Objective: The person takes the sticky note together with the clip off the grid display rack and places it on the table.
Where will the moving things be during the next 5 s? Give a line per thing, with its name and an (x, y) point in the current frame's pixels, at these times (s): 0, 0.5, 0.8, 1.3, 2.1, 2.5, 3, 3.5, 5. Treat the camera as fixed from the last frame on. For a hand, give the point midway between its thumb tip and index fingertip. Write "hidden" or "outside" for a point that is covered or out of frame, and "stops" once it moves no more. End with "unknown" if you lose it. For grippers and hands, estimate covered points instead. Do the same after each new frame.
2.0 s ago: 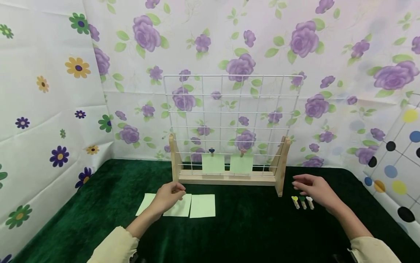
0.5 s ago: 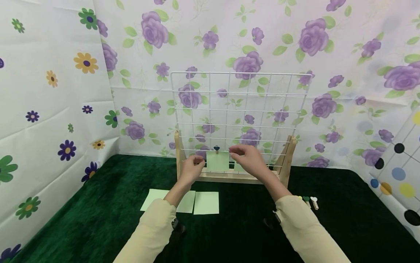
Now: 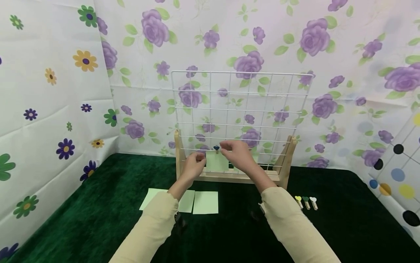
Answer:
light green sticky note: (217, 161) (218, 161) (217, 161) (217, 161) (217, 163) (215, 167) (215, 175) (217, 189) (232, 201)
wooden clip with blue heart: (217, 149) (216, 149) (216, 149) (217, 149) (219, 147) (223, 149) (232, 156) (245, 169) (311, 189)
left hand: (203, 156) (205, 154) (206, 155) (206, 155) (205, 156) (203, 160) (203, 167) (205, 179) (219, 191)
right hand: (218, 147) (213, 146) (212, 145) (213, 146) (215, 143) (219, 146) (226, 153) (240, 166) (303, 186)

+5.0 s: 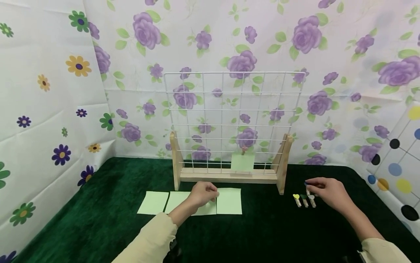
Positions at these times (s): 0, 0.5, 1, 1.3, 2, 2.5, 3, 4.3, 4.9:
wooden clip with blue heart: (307, 187) (319, 195) (321, 199) stops
left hand: (216, 192) (217, 193) (215, 191) (213, 190) (210, 186) (212, 177) (219, 171) (228, 164) (231, 162)
right hand: (300, 184) (312, 189) (313, 193) (313, 194) (313, 187) (300, 174) (280, 168) (242, 149) (239, 148)

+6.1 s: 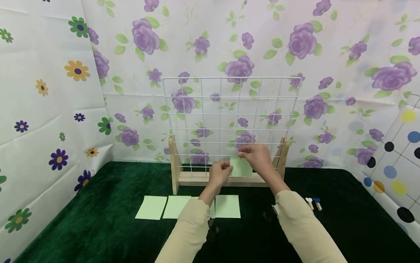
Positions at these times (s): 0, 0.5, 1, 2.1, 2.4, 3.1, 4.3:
light green sticky note: (241, 167) (241, 167) (237, 169) (236, 181) (247, 188) (255, 202) (255, 208)
wooden clip with pink heart: (240, 153) (239, 151) (246, 152) (273, 175) (286, 182) (313, 193) (324, 202)
left hand: (229, 165) (229, 166) (225, 169) (223, 182) (233, 189) (241, 198) (238, 202)
right hand: (236, 152) (235, 148) (241, 151) (268, 172) (278, 178) (304, 188) (314, 195)

